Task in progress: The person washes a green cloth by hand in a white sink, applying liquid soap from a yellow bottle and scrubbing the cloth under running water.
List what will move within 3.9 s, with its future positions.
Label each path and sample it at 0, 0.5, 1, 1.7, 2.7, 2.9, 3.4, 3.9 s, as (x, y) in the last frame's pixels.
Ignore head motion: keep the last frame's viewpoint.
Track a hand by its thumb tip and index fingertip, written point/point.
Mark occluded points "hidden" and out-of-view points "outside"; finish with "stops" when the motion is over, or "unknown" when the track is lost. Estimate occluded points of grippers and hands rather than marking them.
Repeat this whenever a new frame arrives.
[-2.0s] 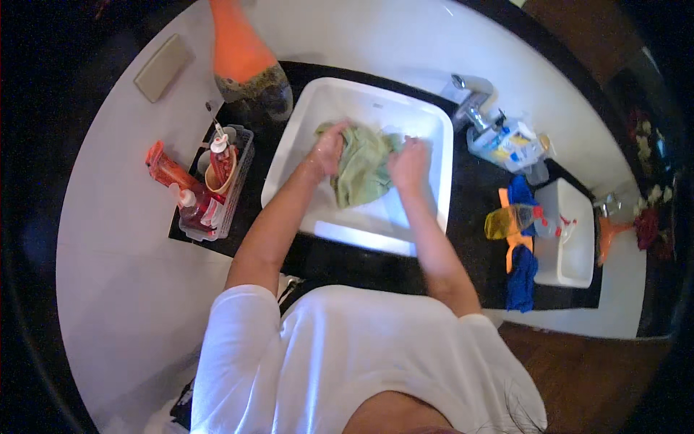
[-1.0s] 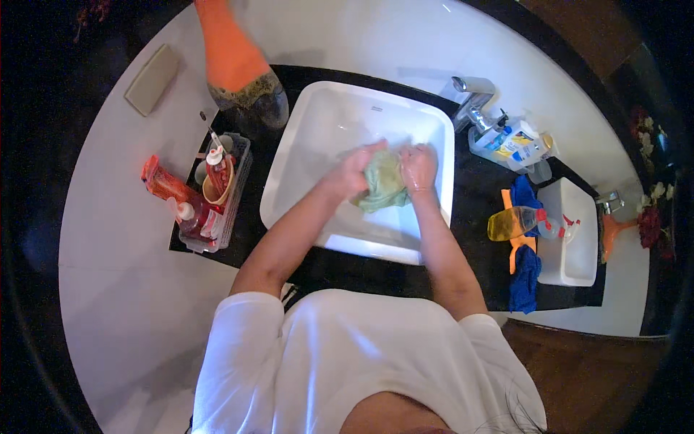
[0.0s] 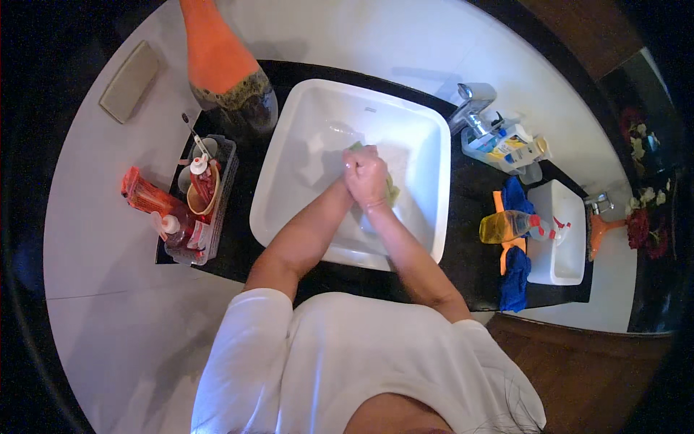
green cloth: (386, 187) (370, 154) (395, 176) (374, 156) (379, 169) (394, 168) (369, 151) (384, 191)
left hand: (379, 150)/(390, 153) (360, 112)/(370, 115) (400, 152)/(410, 157) (373, 116)/(381, 118) (383, 135)/(385, 128) (401, 114)/(397, 106) (381, 59)/(393, 75) (400, 159)/(408, 156)
right hand: (359, 151)/(361, 155) (378, 150)/(384, 145) (406, 143)/(404, 151) (386, 139)/(386, 137) (393, 147)/(391, 148) (414, 154)/(417, 156) (404, 150)/(404, 144) (398, 135)/(393, 147)

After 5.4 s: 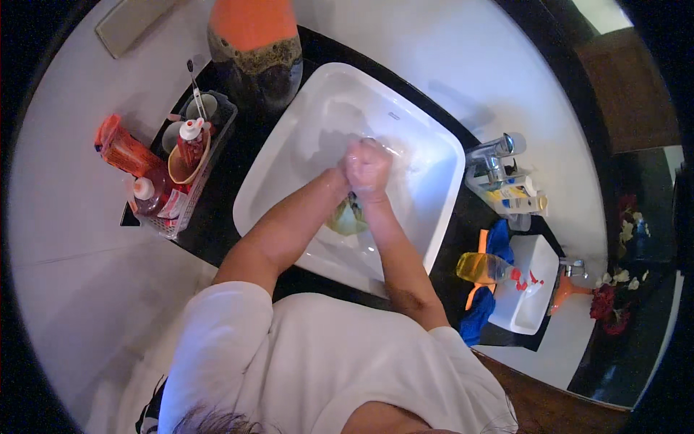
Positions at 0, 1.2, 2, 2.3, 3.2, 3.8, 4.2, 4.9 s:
green cloth: (348, 215) (356, 154) (395, 180) (369, 201) (375, 159) (351, 204) (372, 187) (432, 188)
left hand: (390, 148)/(395, 151) (365, 72)/(367, 75) (394, 159)/(404, 162) (395, 160)/(404, 166) (376, 91)/(393, 101) (392, 155)/(394, 159) (410, 174)/(405, 141) (491, 134)/(485, 124)
right hand: (351, 143)/(356, 161) (366, 193)/(362, 178) (381, 156)/(381, 166) (401, 144)/(396, 157) (405, 169)/(410, 158) (370, 149)/(372, 156) (418, 143)/(416, 155) (483, 177)/(485, 157)

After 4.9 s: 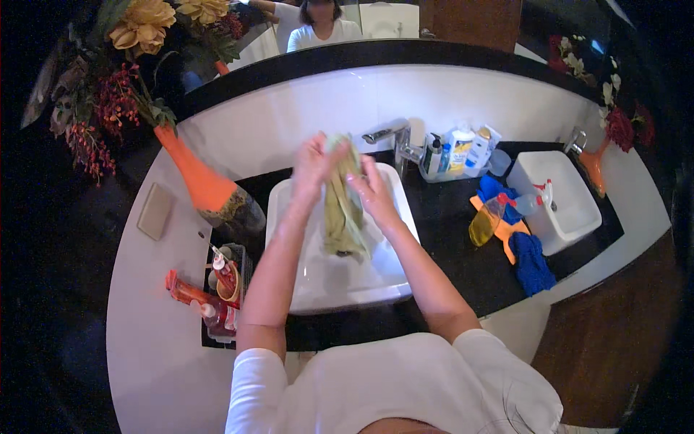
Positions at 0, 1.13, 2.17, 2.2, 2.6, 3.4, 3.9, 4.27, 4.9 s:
green cloth: (343, 204) (351, 254) (346, 230) (351, 230) (355, 236) (337, 227) (349, 232) (330, 239) (325, 220)
left hand: (343, 149)/(337, 148) (335, 207)/(340, 201) (338, 200)/(347, 200) (342, 198)/(351, 197) (341, 210)/(351, 213) (310, 209)/(321, 214) (349, 226)/(347, 213) (336, 223)/(345, 213) (300, 190)/(312, 190)
right hand: (355, 172)/(356, 161) (324, 206)/(328, 208) (316, 198)/(323, 202) (326, 192)/(334, 197) (355, 180)/(363, 189) (298, 233)/(304, 231) (316, 219)/(321, 218) (316, 221)/(321, 221) (348, 214)/(354, 207)

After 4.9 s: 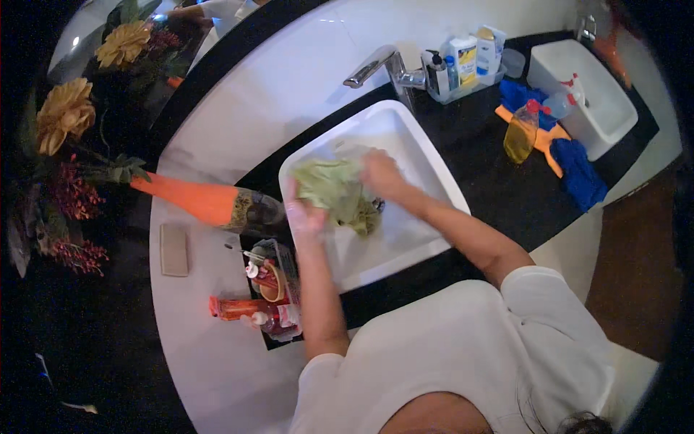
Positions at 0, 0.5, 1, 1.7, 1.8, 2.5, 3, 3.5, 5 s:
green cloth: (336, 193) (375, 235) (361, 212) (355, 205) (353, 216) (357, 208) (348, 217) (375, 208) (370, 194)
left hand: (296, 174)/(309, 168) (354, 178)/(360, 170) (350, 175)/(326, 149) (316, 186)/(323, 177) (342, 191)/(350, 182) (327, 202)/(335, 193) (332, 187)/(340, 186) (349, 176)/(356, 171) (347, 173)/(359, 168)
right hand: (359, 176)/(363, 166) (334, 205)/(341, 203) (313, 177)/(320, 177) (315, 221)/(320, 217) (307, 235)/(313, 230) (348, 149)/(352, 157) (315, 218)/(323, 210) (340, 173)/(347, 175) (330, 201)/(337, 205)

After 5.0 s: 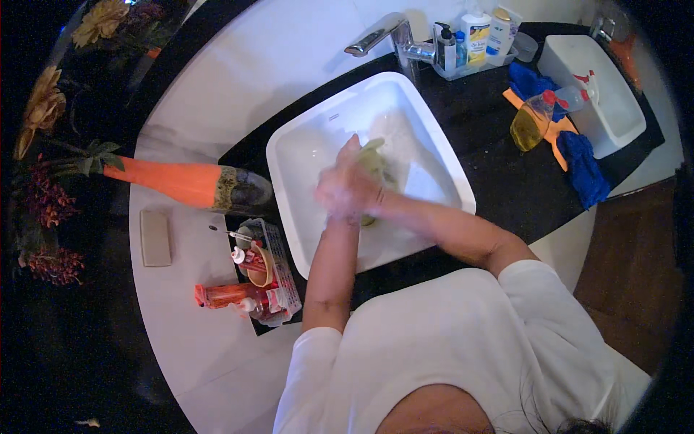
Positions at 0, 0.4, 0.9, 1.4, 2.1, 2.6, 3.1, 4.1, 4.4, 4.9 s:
green cloth: (371, 171) (365, 185) (331, 134) (349, 192) (384, 193) (354, 189) (354, 209) (353, 193) (372, 196) (349, 192)
left hand: (345, 146)/(359, 141) (302, 119)/(310, 121) (357, 200)/(356, 192) (284, 157)/(307, 159) (345, 159)/(362, 151) (298, 185)/(310, 176) (342, 178)/(345, 174) (306, 172)/(323, 164) (341, 163)/(355, 154) (288, 173)/(312, 160)
right hand: (325, 177)/(333, 182) (330, 136)/(340, 146) outside (359, 194)/(344, 182) (334, 152)/(343, 158) (343, 142)/(348, 133) (311, 238)/(316, 229) (337, 183)/(343, 176) (339, 171)/(345, 171) (351, 156)/(355, 151)

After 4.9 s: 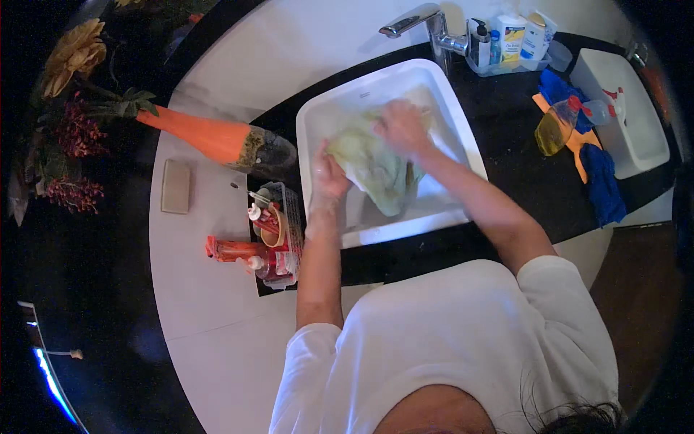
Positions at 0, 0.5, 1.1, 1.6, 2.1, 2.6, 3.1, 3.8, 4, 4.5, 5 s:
green cloth: (374, 165) (375, 161) (381, 143) (373, 158) (391, 181) (376, 139) (404, 156) (384, 151) (390, 157) (410, 173) (344, 101)
left hand: (319, 137)/(344, 129) (381, 153)/(368, 148) (337, 128)/(354, 122) (350, 143)/(365, 141) (368, 139)/(382, 135) (340, 127)/(356, 123) (396, 147)/(400, 123) (335, 138)/(341, 123) (363, 161)/(356, 156) (400, 119)/(396, 112) (305, 54)/(324, 38)
right hand: (381, 131)/(386, 127) (338, 185)/(344, 177) (408, 112)/(412, 111) (343, 166)/(352, 160) (358, 158)/(365, 158) (401, 135)/(405, 130) (373, 138)/(382, 139) (399, 139)/(393, 130) (359, 167)/(359, 157) (389, 129)/(396, 131) (379, 70)/(355, 54)

